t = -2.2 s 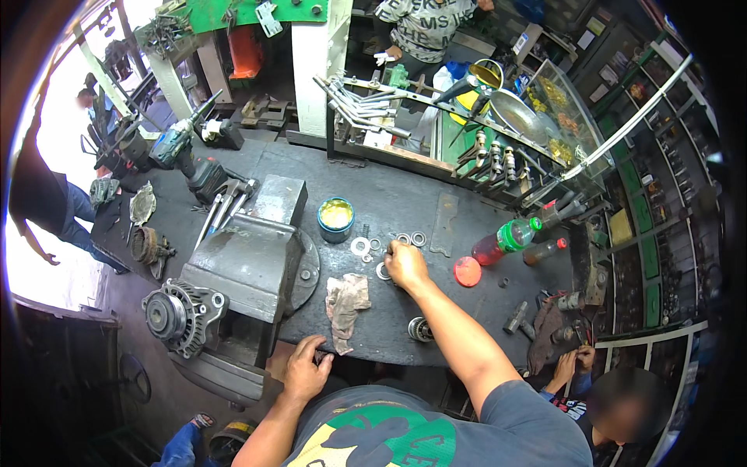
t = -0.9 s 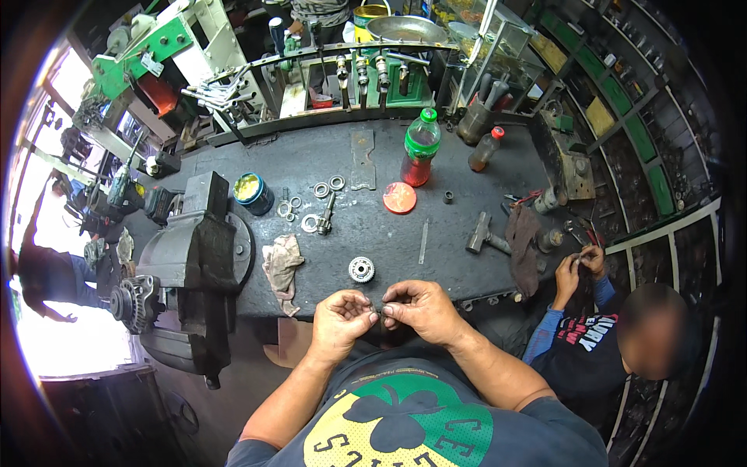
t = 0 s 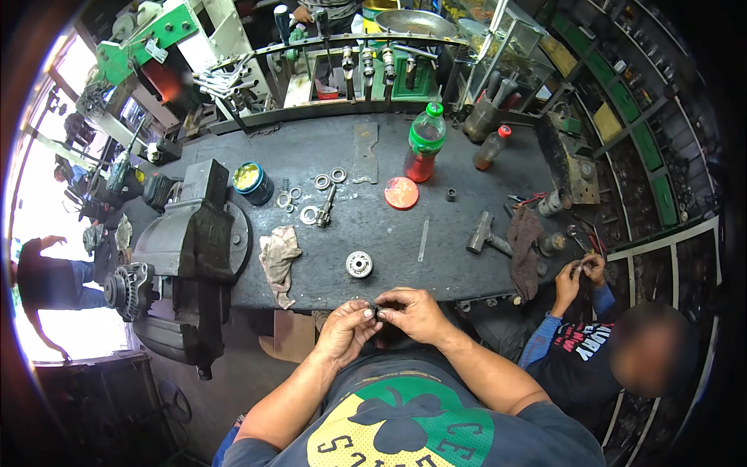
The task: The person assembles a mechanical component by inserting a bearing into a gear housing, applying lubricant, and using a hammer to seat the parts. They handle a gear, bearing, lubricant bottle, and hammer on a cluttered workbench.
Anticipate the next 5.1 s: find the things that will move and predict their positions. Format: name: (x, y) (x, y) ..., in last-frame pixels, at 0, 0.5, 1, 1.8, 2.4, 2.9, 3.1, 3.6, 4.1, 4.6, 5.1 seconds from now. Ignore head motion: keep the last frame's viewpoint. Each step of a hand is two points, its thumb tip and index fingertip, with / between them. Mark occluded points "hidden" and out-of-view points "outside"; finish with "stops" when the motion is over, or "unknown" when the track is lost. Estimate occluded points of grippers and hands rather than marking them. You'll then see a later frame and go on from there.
small metal bearing piece: (377, 312) (375, 263) (373, 261) hidden hidden hidden hidden hidden hidden hidden hidden
left hand: (368, 311)/(367, 304) (369, 277)/(353, 246) (363, 271)/(353, 248) (366, 272)/(354, 252) (365, 273)/(355, 251) (366, 272)/(356, 251) (366, 272)/(356, 251) (366, 272)/(354, 251) (367, 270)/(354, 250) (364, 271)/(353, 252) (365, 288)/(362, 272)
right hand: (382, 309)/(376, 299) (378, 264)/(377, 255) (376, 263)/(374, 256) (373, 266)/(372, 262) (373, 265)/(373, 260) (374, 268)/(374, 263) (375, 268)/(373, 263) (373, 267)/(373, 265) (374, 266)/(374, 262) (377, 280)/(374, 269) (382, 278)/(371, 266)

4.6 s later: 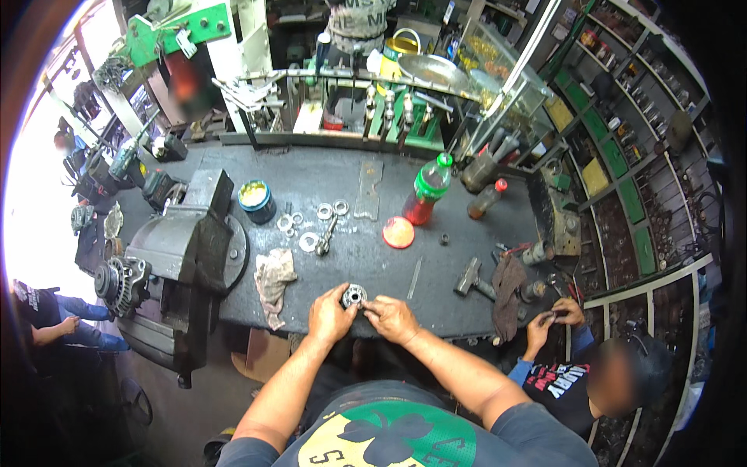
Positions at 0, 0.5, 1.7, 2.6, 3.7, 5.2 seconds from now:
left hand: (355, 305)/(345, 285) (353, 321)/(353, 306) (358, 313)/(349, 280) (353, 310)/(346, 281) (352, 314)/(349, 280) (353, 316)/(343, 282)

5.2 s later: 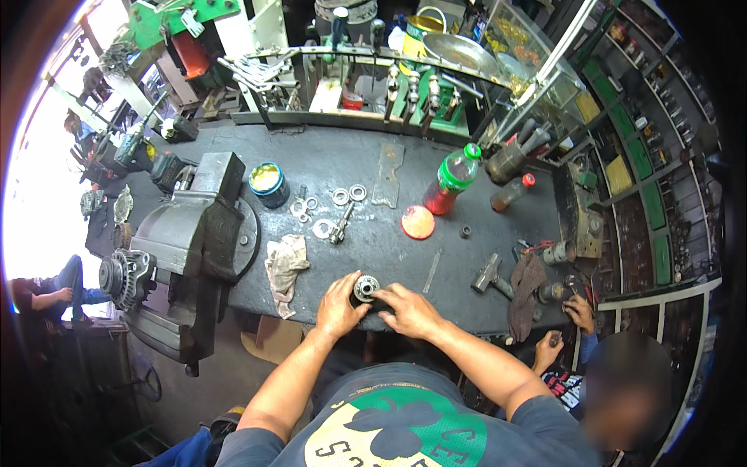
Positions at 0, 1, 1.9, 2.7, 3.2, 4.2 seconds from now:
green-capped bottle of red lubricant: (452, 181) (457, 212) (444, 277) (440, 247) (435, 243) (453, 255)
left hand: (366, 307)/(358, 272) (345, 329)/(330, 303) (376, 302)/(361, 273) stops
right hand: (385, 312)/(377, 288) (446, 217)/(473, 180) (453, 291)/(437, 260) (432, 255)/(404, 238) (428, 251)/(399, 236) (439, 262)/(418, 244)

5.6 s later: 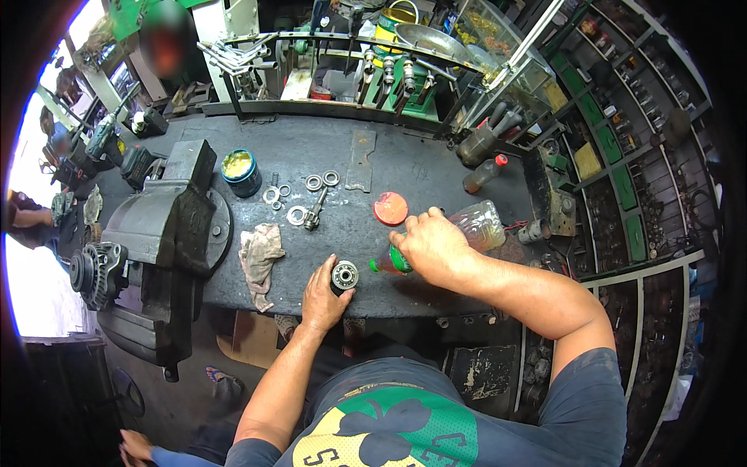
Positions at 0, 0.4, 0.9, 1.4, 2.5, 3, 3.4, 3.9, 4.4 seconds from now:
green-capped bottle of red lubricant: (439, 243) (441, 245) (439, 246) (438, 246) (439, 251) (440, 250) (436, 256) (439, 253) (433, 257)
right hand: (414, 253)/(403, 237) (416, 255)/(404, 239) (414, 258)/(401, 241) (415, 258)/(403, 241) (418, 263)/(402, 246) (417, 258)/(406, 242) (416, 267)/(401, 250) (419, 263)/(403, 246) (413, 270)/(397, 252)

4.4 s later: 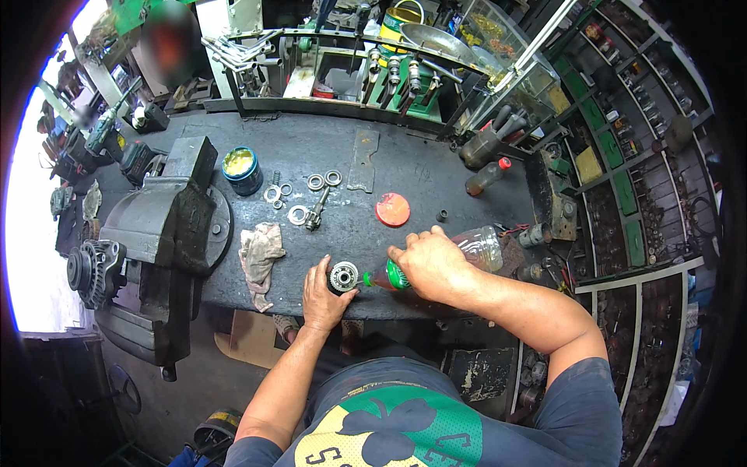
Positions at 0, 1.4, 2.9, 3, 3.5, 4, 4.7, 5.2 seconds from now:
green-capped bottle of red lubricant: (435, 260) (434, 165) stops
left hand: (352, 293)/(328, 256) (271, 309)/(255, 284) (237, 324)/(224, 303) (239, 323)/(226, 302) (257, 316)/(246, 292) (281, 317)/(270, 290) (273, 321)/(261, 294) (273, 312)/(262, 286)
right hand: (415, 273)/(398, 253) (427, 184)/(460, 165) (260, 172)/(266, 165) (255, 176)/(256, 159) (336, 165)/(318, 141) (449, 161)/(405, 114) (590, 149)/(576, 115) (489, 205)/(454, 165)

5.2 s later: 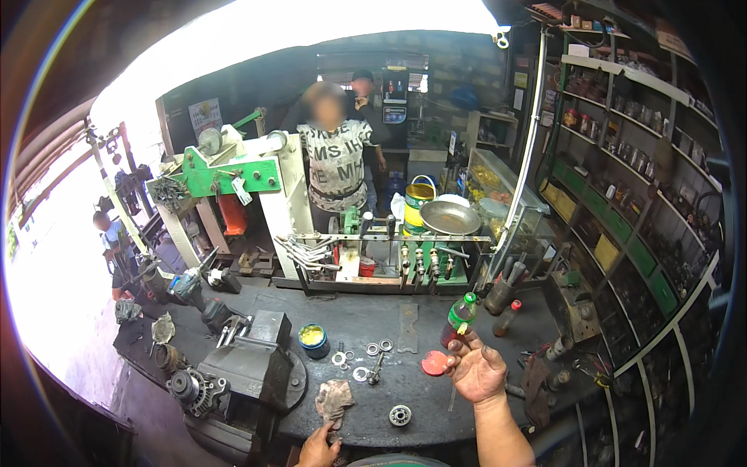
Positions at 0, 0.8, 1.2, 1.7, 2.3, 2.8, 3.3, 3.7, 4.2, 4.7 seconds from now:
left hand: (340, 444)/(330, 425) (335, 418)/(327, 407) (332, 415)/(327, 412) (393, 437)/(380, 407) (402, 429)/(389, 403) (402, 429)/(388, 402) (402, 428)/(387, 402) (403, 424)/(387, 401) (402, 425)/(388, 400) (407, 421)/(390, 400)
right hand: (492, 348)/(465, 328) (486, 354)/(460, 336) (473, 364)/(450, 346) (425, 422)/(415, 411) (420, 433)/(408, 412) (422, 429)/(410, 410) (420, 430)/(411, 418) (411, 436)/(411, 428) stops

